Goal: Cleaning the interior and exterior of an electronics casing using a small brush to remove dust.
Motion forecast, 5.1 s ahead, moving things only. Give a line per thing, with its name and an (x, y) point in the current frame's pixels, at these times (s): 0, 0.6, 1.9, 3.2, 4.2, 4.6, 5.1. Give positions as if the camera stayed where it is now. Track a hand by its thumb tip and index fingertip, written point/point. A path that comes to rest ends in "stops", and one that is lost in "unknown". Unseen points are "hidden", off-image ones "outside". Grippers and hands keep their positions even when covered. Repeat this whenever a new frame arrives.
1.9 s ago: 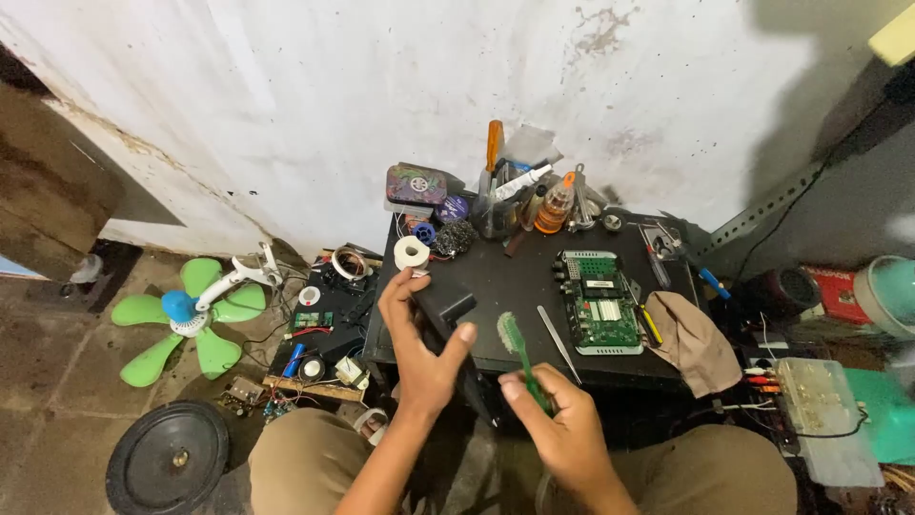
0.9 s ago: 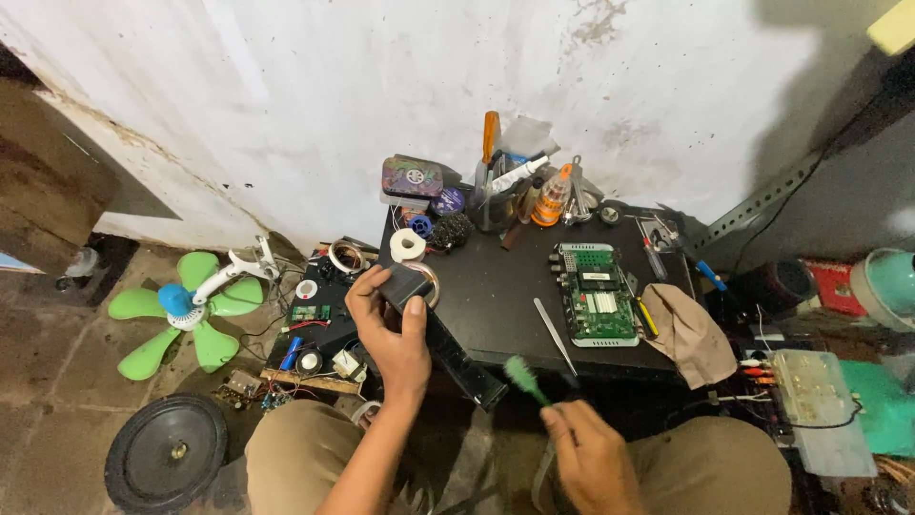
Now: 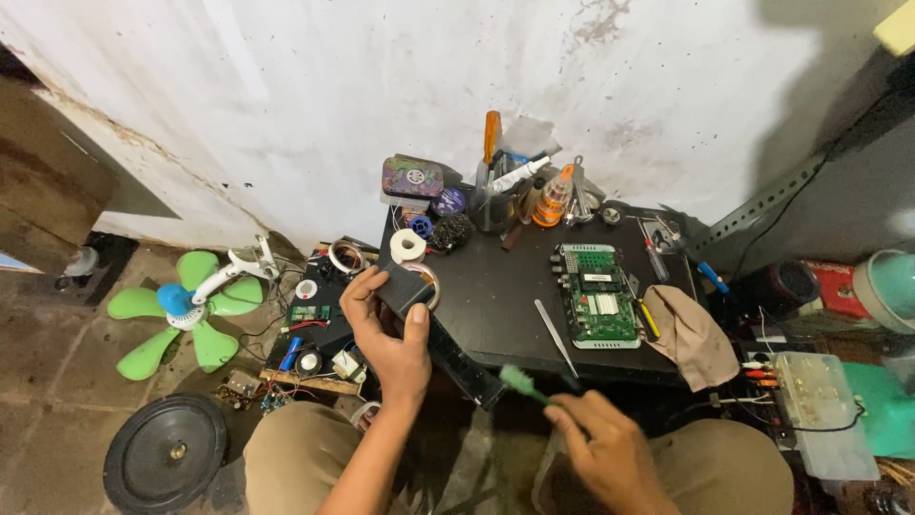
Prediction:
black plastic electronics casing: (439, 336) (438, 361) (450, 395) (449, 399) (443, 398) (435, 389) (442, 408)
green toothbrush: (545, 399) (538, 396) (503, 412) (520, 358) (524, 363) (536, 325) (516, 324)
left hand: (414, 305)/(386, 278) (385, 307)/(416, 272) (442, 327)/(441, 296) (455, 301)/(460, 317) (452, 303)/(440, 311) (448, 343)/(442, 310) (457, 314)/(473, 305)
right hand: (552, 415)/(550, 399) (549, 406)/(533, 410) (512, 422)/(533, 428) (529, 367)/(551, 374) (535, 372)/(542, 368) (545, 334)/(550, 316) (507, 349)/(516, 324)

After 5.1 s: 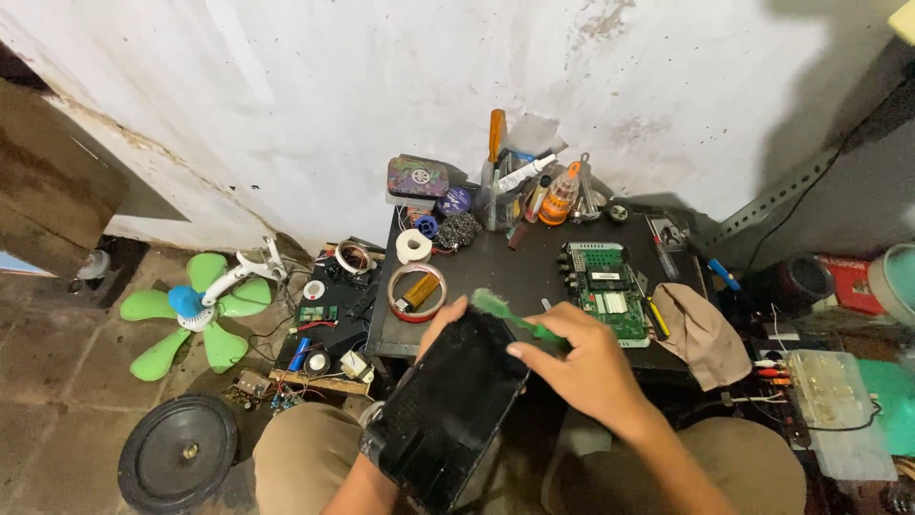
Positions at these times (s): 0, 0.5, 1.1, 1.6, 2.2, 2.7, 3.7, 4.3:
black plastic electronics casing: (449, 408) (498, 390) (492, 360) (507, 342) (497, 303) (496, 299) (491, 292) (498, 301)
green toothbrush: (522, 323) (509, 314) (532, 327) (510, 300) (523, 341) (492, 362) (472, 372) (492, 393)
left hand: (463, 313)/(479, 305) (471, 315)/(507, 332) (420, 312)/(465, 299) (475, 317)/(482, 294) (430, 299)/(437, 272) (430, 297)/(437, 272) (396, 299)/(430, 274) (430, 312)/(442, 280)
right hand: (514, 348)/(522, 324) (531, 315)/(522, 317) (533, 340)/(537, 335) (542, 306)/(531, 288) (529, 364)/(528, 352) (501, 380)/(503, 376) (485, 393)/(499, 405) (504, 408)/(533, 423)

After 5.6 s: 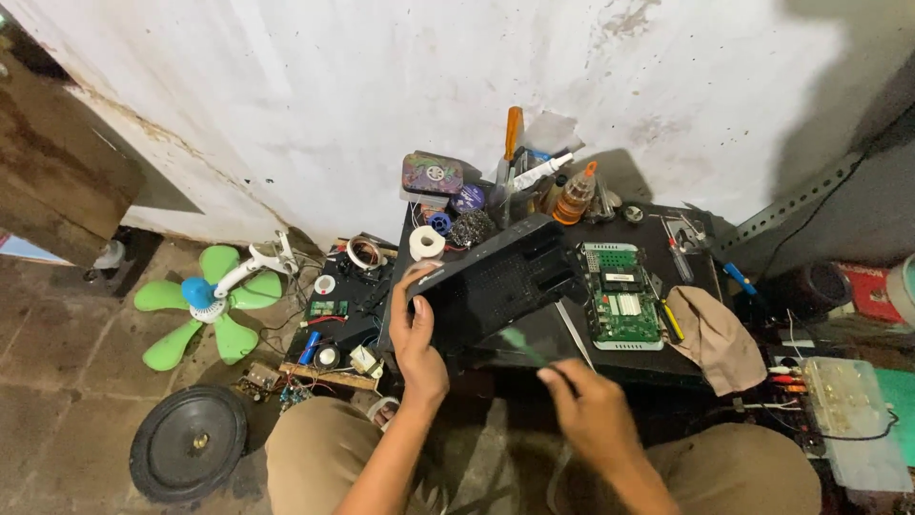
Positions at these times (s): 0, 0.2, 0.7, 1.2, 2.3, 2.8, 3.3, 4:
green toothbrush: (540, 360) (545, 368) (518, 368) (550, 338) (510, 365) (490, 373) (498, 378) (538, 336)
left hand: (417, 296)/(434, 269) (411, 291)/(425, 266) (410, 291)/(425, 267) (419, 299)/(426, 272) (398, 294)/(404, 276) (403, 295)/(396, 289) (393, 289)/(403, 279) (407, 291)/(420, 271)
right hand: (545, 379)/(545, 375) (555, 384)/(554, 384) (525, 385)/(527, 381) (556, 360)/(560, 364) (515, 383)/(518, 390) (497, 393)/(499, 411) (507, 396)/(506, 378) (543, 357)/(539, 345)

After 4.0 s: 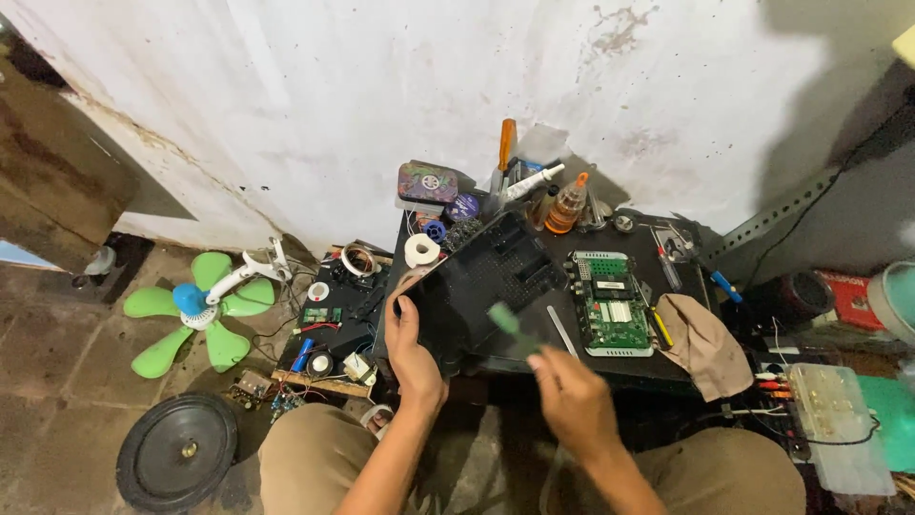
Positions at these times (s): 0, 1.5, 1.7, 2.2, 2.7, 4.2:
black plastic electronics casing: (479, 289) (479, 290) (459, 284) (489, 315) (485, 296) (471, 320)
green toothbrush: (530, 342) (527, 342) (485, 364) (578, 287) (552, 330) (511, 404)
left hand: (402, 298)/(415, 278) (407, 307)/(420, 289) (389, 302)/(379, 305) (435, 283)/(426, 271) (453, 343)/(458, 286) (480, 367)/(473, 264)
right hand: (536, 363)/(532, 351) (526, 343)/(505, 345) (491, 382)/(473, 391) (555, 316)/(563, 313) (521, 357)/(533, 364) (518, 412)/(554, 439)

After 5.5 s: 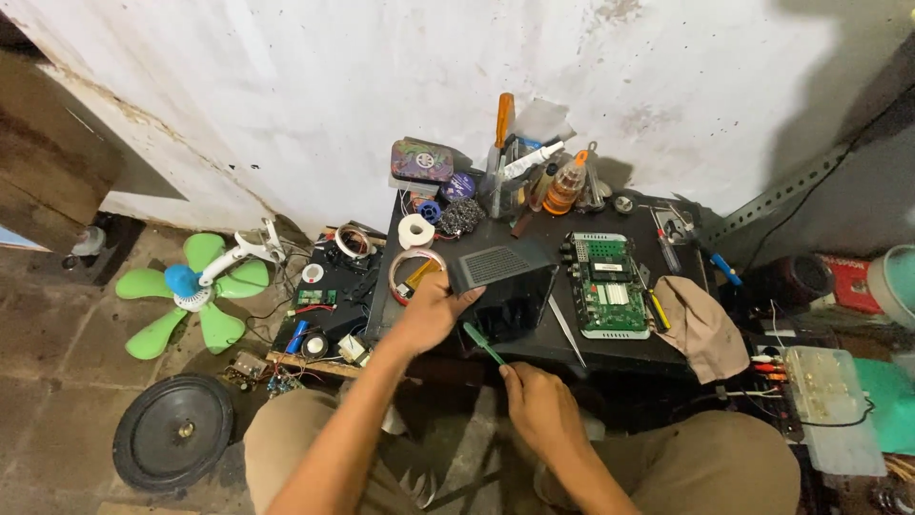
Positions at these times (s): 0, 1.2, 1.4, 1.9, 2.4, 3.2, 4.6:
black plastic electronics casing: (505, 289) (508, 308) (508, 308) (502, 306) (492, 302) (498, 301) (497, 290)
green toothbrush: (496, 358) (501, 362) (510, 400) (493, 385) (484, 382) (488, 360) (594, 361)
left hand: (484, 287)/(496, 276) (488, 304)/(504, 309) (483, 304)/(497, 315) (468, 308)/(486, 318) (464, 307)/(494, 294) (456, 312)/(456, 326) (480, 292)/(490, 280)
right hand: (507, 370)/(513, 389) (508, 377)/(516, 388) (517, 409)/(536, 438) (505, 402)/(522, 427) (495, 402)/(488, 427) (498, 374)/(505, 389) (578, 369)/(585, 365)

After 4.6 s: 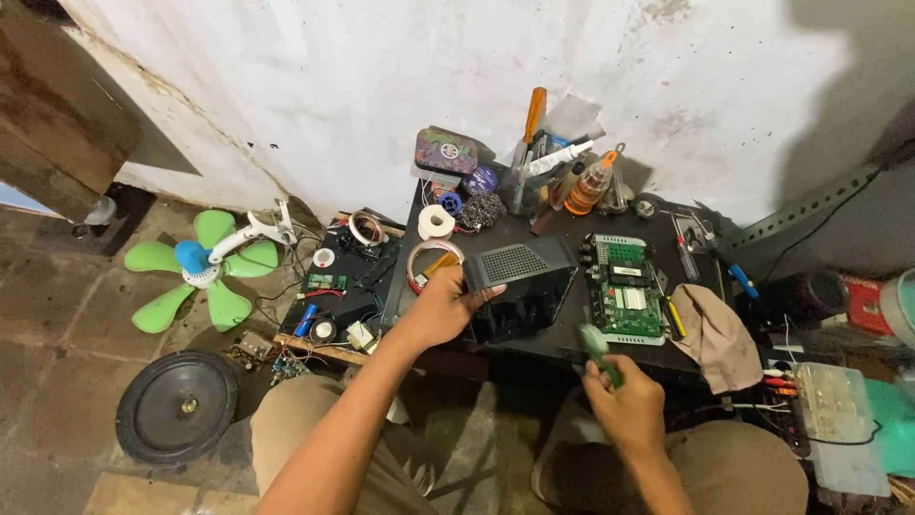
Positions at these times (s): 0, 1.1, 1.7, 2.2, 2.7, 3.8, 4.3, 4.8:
green toothbrush: (606, 363) (525, 386) (506, 382) (505, 377) (511, 394) (489, 384) (492, 379) (531, 393)
metal tweezers: hidden (530, 385) (511, 380) (505, 374) (504, 378) (500, 379) (504, 374) (529, 385)
left hand: (502, 288)/(511, 276) (496, 290)/(496, 300) (493, 285)/(486, 297) (492, 283)/(484, 295) (491, 284)/(479, 296) stops
right hand: (590, 371)/(597, 367) (497, 361)/(493, 353) (492, 358)/(488, 350) (502, 366)/(489, 351) (489, 364)/(495, 358) (481, 356)/(488, 356) (486, 357)/(481, 346) (506, 365)/(497, 354)

